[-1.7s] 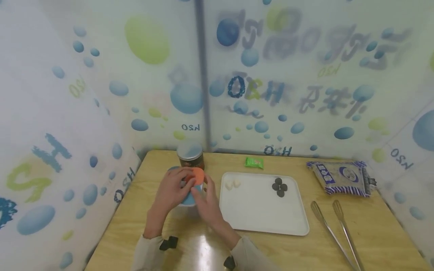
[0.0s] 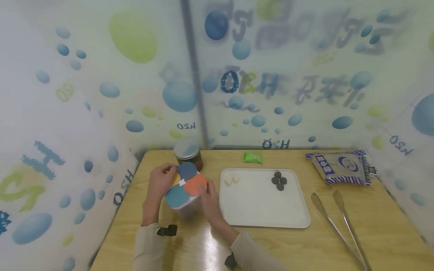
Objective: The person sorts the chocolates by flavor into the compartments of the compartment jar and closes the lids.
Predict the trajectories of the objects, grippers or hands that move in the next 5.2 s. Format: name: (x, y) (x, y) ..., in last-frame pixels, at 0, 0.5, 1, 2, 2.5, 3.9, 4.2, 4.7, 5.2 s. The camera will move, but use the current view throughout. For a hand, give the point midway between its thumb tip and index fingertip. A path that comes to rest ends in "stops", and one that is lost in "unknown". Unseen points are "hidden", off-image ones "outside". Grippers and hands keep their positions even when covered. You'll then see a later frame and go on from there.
metal tongs: (340, 227) (340, 227) (340, 227) (340, 227) (340, 227) hidden (336, 218) (294, 182) (262, 177)
left hand: (172, 167) (174, 174) (181, 176) (184, 175) (185, 177) (179, 184) stops
right hand: (196, 181) (195, 170) (194, 174) (194, 187) (192, 180) unknown

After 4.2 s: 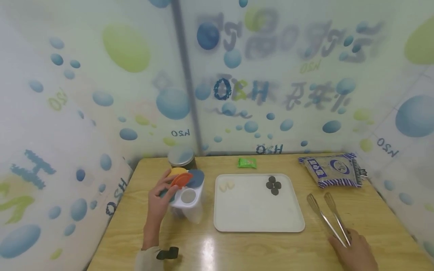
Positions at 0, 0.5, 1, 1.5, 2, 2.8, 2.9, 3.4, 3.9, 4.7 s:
metal tongs: (330, 219) (288, 184) (255, 181) (255, 186) (251, 187) (249, 190) (249, 190) (253, 189) (256, 186) (241, 188)
right hand: (336, 232) (293, 195) (261, 191) (261, 193) (256, 196) (254, 197) (255, 198) (258, 196) (261, 193) (248, 195)

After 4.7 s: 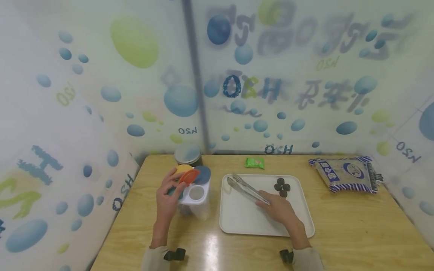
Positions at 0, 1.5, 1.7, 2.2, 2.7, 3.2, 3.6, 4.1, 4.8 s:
metal tongs: (249, 190) (246, 187) (245, 189) (247, 185) (239, 183) (224, 196) (226, 193) (242, 183) (240, 194)
white chocolate piece: hidden hidden hidden hidden (214, 167) (197, 186) hidden hidden hidden
right hand: (255, 197) (252, 195) (251, 197) (252, 193) (246, 192) (232, 205) (235, 201) (246, 191) (249, 209)

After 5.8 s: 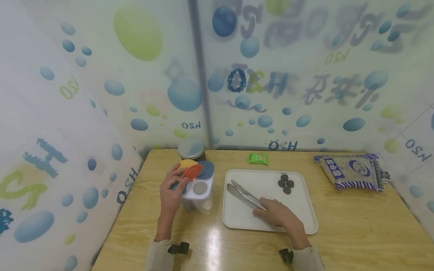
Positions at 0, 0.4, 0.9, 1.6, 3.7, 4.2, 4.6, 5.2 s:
metal tongs: (247, 196) (249, 191) (242, 186) (225, 194) (340, 222) (344, 224) (345, 227) (347, 234)
white chocolate piece: (233, 187) (234, 181) (227, 174) (200, 186) hidden hidden hidden hidden
right hand: (254, 212) (256, 207) (248, 204) (236, 212) (344, 242) (349, 248) unknown

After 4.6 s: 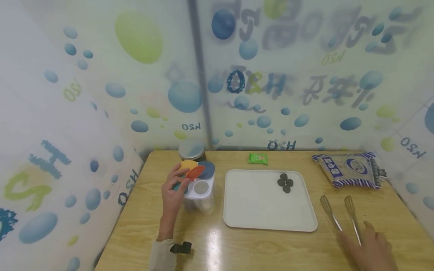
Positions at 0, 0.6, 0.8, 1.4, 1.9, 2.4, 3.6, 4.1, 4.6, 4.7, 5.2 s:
left hand: (186, 181) (185, 181) (185, 181) (185, 180) (184, 180) (182, 177) (191, 167) (191, 164) (198, 173) (201, 174) (202, 175)

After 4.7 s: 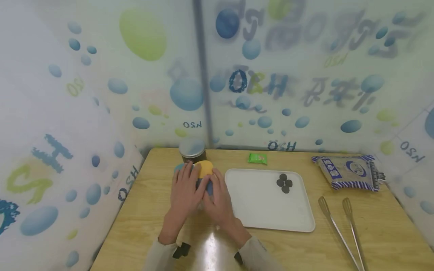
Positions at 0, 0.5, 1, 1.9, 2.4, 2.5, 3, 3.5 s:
left hand: (201, 172) (202, 173) (202, 173) (197, 166) (195, 161) stops
right hand: (203, 183) (200, 185) (201, 182) (196, 170) (196, 171) (196, 172) (208, 183) (272, 192)

